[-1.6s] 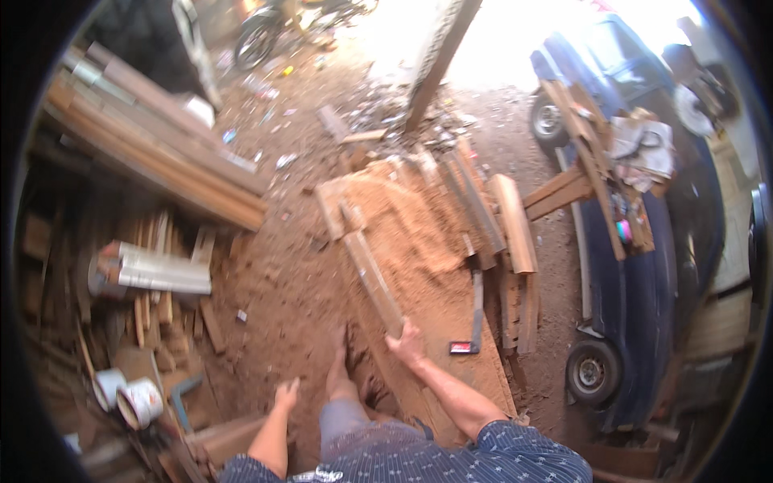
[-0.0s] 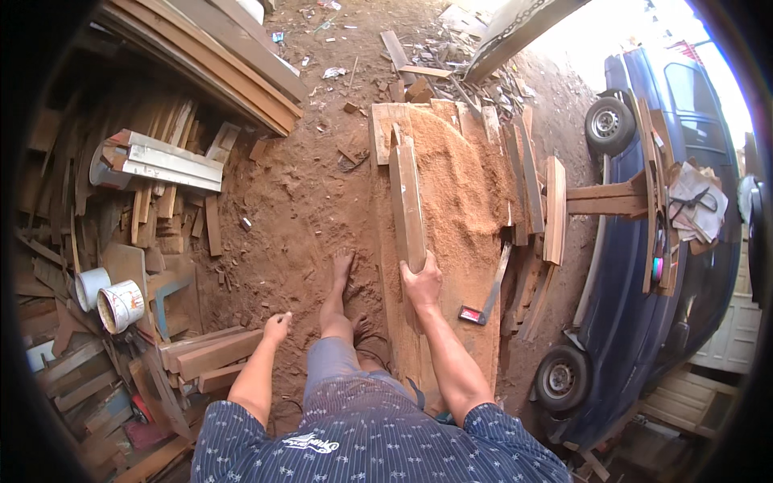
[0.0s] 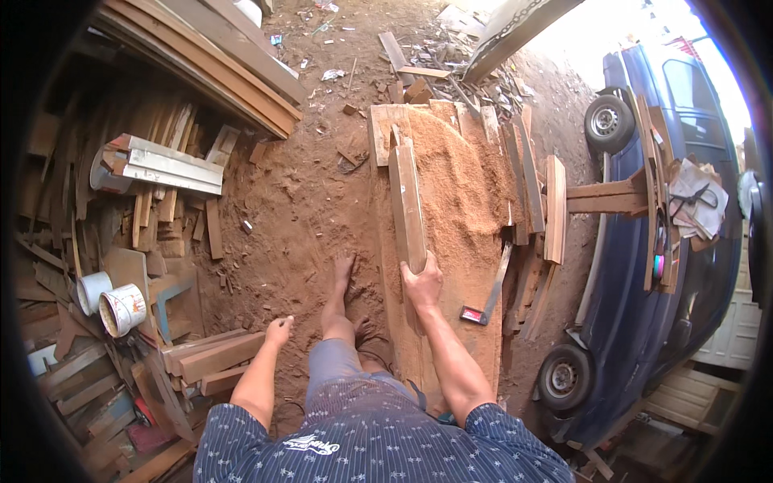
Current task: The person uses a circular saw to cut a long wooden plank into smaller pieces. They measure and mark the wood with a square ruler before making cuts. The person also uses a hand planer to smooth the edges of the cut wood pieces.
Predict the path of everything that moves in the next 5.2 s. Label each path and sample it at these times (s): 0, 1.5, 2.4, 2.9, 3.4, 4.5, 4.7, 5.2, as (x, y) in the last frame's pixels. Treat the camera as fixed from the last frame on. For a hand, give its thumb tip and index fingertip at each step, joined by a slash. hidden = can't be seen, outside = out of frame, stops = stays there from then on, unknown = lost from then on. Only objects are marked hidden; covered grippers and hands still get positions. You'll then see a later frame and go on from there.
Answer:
short wooden beam: (407, 205) (401, 223) (409, 226) (409, 226) (409, 226) (411, 270) (415, 298) (418, 281)
teal electric hand planer: hidden (457, 466) (435, 361) (422, 334) (416, 262) (411, 186) (414, 216) (426, 319)
left hand: (292, 315)/(292, 322) (419, 298)/(403, 294) (372, 272)/(400, 285) (371, 276)/(402, 289) (381, 303)/(379, 299) (401, 343)/(419, 321) (402, 347)/(414, 328) (422, 315)/(420, 304)
right hand: (405, 262)/(425, 251) (466, 473)/(471, 469) (464, 372)/(448, 375) (442, 346)/(432, 350) (442, 259)/(430, 269) (430, 162)/(422, 181) (432, 200)/(424, 216) (441, 321)/(431, 323)

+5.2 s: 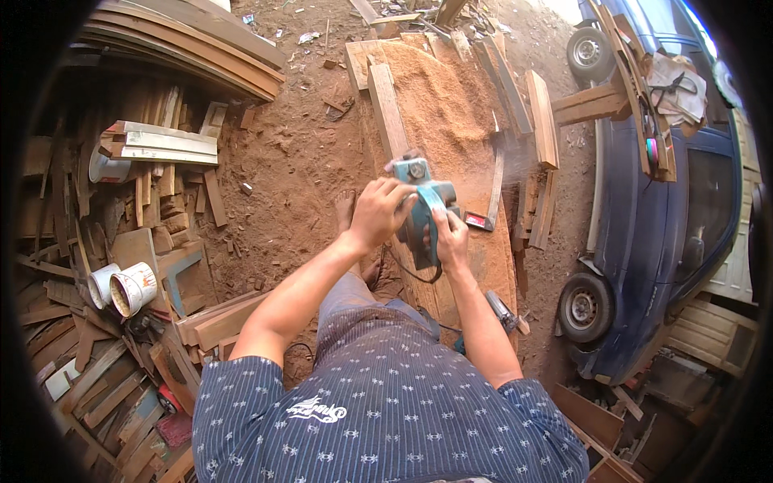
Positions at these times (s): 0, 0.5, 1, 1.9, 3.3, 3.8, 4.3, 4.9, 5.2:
short wooden beam: (391, 130) (391, 130) (391, 130) (390, 211) (393, 136) stops
teal electric hand planer: (422, 209) (447, 285) (435, 276) (387, 133) (419, 188) (453, 270) (494, 299) (495, 246) (499, 233)
try square with red-labelled handle: (495, 196) (495, 196) (495, 196) (495, 196) (495, 196) (495, 196) (487, 195) (443, 122) (375, 106)
left hand: (415, 201)/(412, 191) (430, 256)/(439, 236) (405, 246)/(396, 226) (416, 268)/(422, 249) (372, 275)/(375, 262) (364, 226)/(364, 216) (469, 227)/(470, 214) (436, 132)/(426, 123) (340, 137)/(342, 132)
right hand: (437, 209)/(430, 217) (454, 288)/(445, 291) (448, 284)/(440, 286) (413, 122)/(407, 140) (423, 180)/(416, 193) (439, 264)/(437, 263) (475, 310)/(460, 309) (500, 242)/(483, 244) (452, 228)/(492, 229)

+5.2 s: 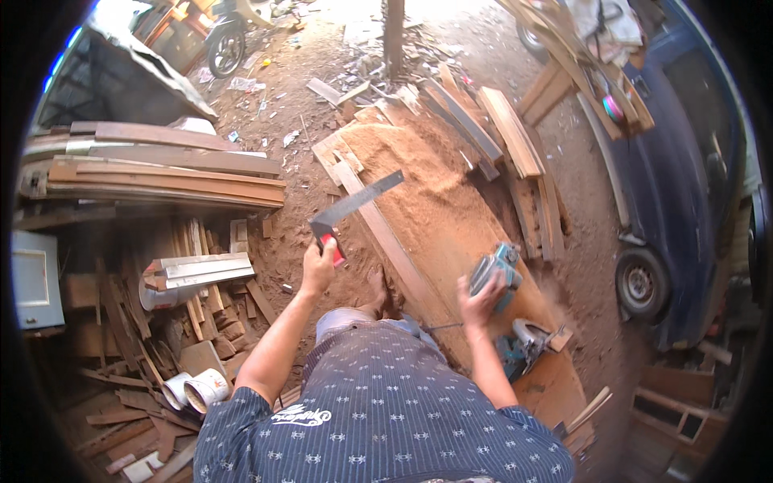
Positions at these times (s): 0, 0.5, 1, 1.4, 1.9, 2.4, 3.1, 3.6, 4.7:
short wooden beam: (382, 232) (388, 213) (367, 178) (364, 171) (362, 167) (352, 160) (350, 162) (368, 161) (368, 206)
teal electric hand planer: (495, 275) (480, 266) stops
try square with red-labelled handle: (351, 203) (406, 200) (390, 155) (384, 144) (369, 135) (358, 136) (365, 127) (318, 139) (422, 205)
left hand: (331, 239)/(334, 233) (370, 235)/(370, 224) (355, 193)/(358, 184) (350, 179)/(352, 173) (348, 162)/(348, 159) (339, 163)/(341, 160) (332, 171)/(336, 161) (304, 182)/(307, 179) (409, 252)/(410, 226)
right hand: (462, 279)/(499, 268) (413, 281)/(428, 258) (368, 212)/(392, 203) (359, 200)/(392, 180) (362, 190)/(387, 176) (341, 176)/(369, 163) (323, 176)/(363, 166) (376, 179)/(398, 152) (390, 226)/(398, 208)

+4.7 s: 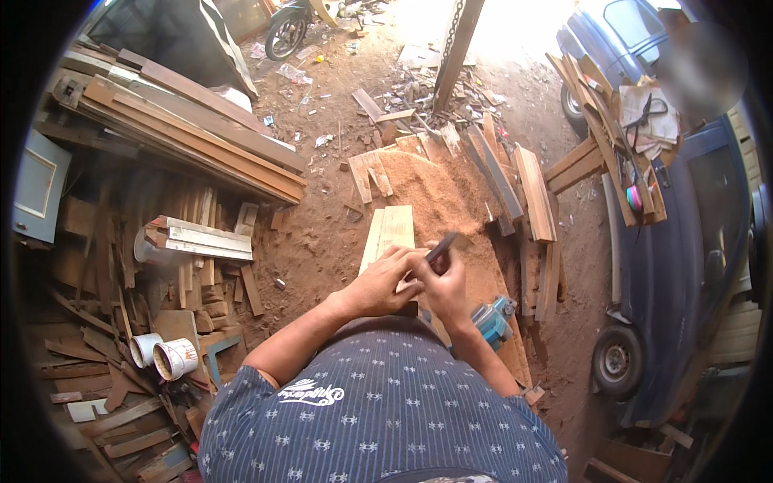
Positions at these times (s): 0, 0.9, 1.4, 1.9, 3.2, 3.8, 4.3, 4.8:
short wooden beam: (390, 235) (359, 242) (358, 237) (355, 235) (389, 231) (383, 225) (377, 215) (380, 202)
try square with red-labelled handle: (442, 248) (365, 223) (365, 215) (364, 214) (375, 208) (398, 190) (405, 188) (457, 189)
left hand: (423, 288)/(428, 264) (327, 233)/(343, 231) (336, 226)/(351, 232) (337, 223)/(352, 234) (387, 272)/(377, 243) (366, 261)/(362, 230) (365, 263)/(361, 228) (333, 197)/(356, 179)
right hand: (413, 261)/(421, 246) (393, 261)/(393, 250) (394, 255)/(392, 245) (392, 253)/(393, 244) (407, 242)/(405, 231) (420, 216)/(420, 208) (428, 212)/(430, 205) (414, 233)/(413, 208)

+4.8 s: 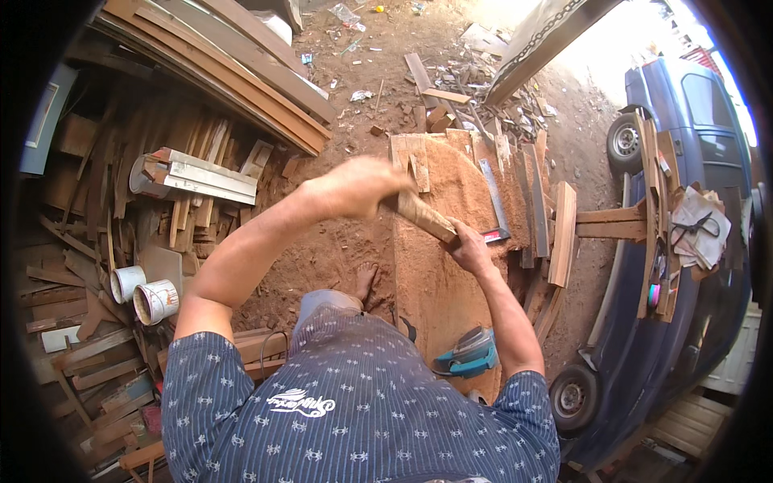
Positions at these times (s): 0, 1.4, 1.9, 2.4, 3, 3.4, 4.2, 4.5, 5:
short wooden beam: (423, 215) (420, 244) (417, 268) (417, 285) (423, 310) (390, 346) stops
teal electric hand planer: (469, 353) (469, 353) (469, 353) (469, 353) (471, 360) (459, 380) (416, 332) (412, 265) (418, 268)
left hand: (377, 202)/(409, 188) (308, 315)/(299, 304) (405, 350)/(396, 315) (410, 335)/(405, 308) (412, 340)/(406, 306) (409, 338)/(406, 307) (413, 339)/(411, 310) (395, 331)/(390, 307) (376, 327)/(368, 306)
right hand: (443, 249)/(450, 222) (415, 279)/(437, 271) (446, 340)/(470, 333) (412, 334)/(432, 321) (477, 355)/(494, 355) (484, 374)/(472, 377) (447, 329)/(439, 334) (452, 245)/(442, 260) (451, 247)/(441, 260)

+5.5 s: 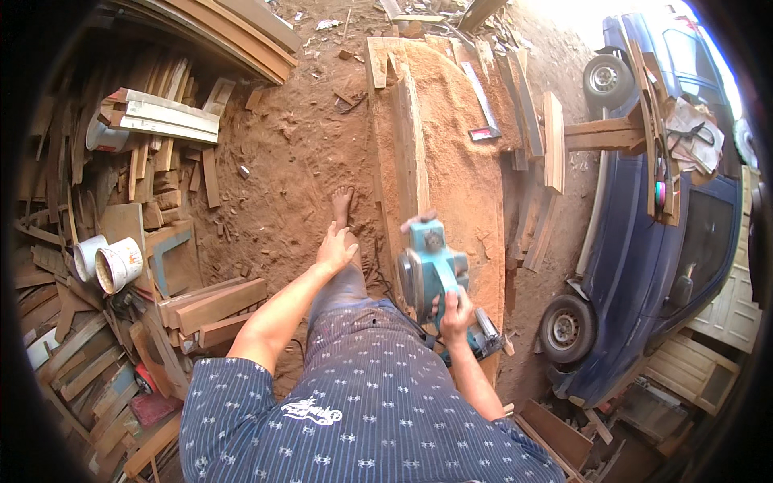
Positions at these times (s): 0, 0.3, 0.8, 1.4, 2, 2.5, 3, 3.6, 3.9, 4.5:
short wooden beam: (412, 157) (412, 157) (412, 157) (412, 157) (412, 157) (412, 157) (412, 157) (412, 157) (421, 224) (414, 228)
teal electric hand planer: (432, 272) (421, 155) (420, 114) (444, 295) (431, 227) (412, 84) (430, 212) (427, 202) (421, 137) (420, 138)
left hand: (357, 248)/(346, 228) (327, 238)/(314, 222) (337, 207)/(328, 195) (444, 269)/(438, 248) (409, 215)/(413, 186) (313, 253)/(301, 232) (324, 235)/(312, 214) (403, 291)/(404, 281) (414, 277)/(430, 253) (420, 287)/(427, 272)
right hand: (451, 290)/(442, 293) (448, 144)/(437, 160) (446, 91)/(434, 111) (452, 306)/(442, 306) (452, 230)/(441, 240) (440, 60)/(426, 77) (455, 217)/(443, 221) (450, 201)/(438, 212) (448, 119)/(434, 139) (441, 127)/(430, 139)

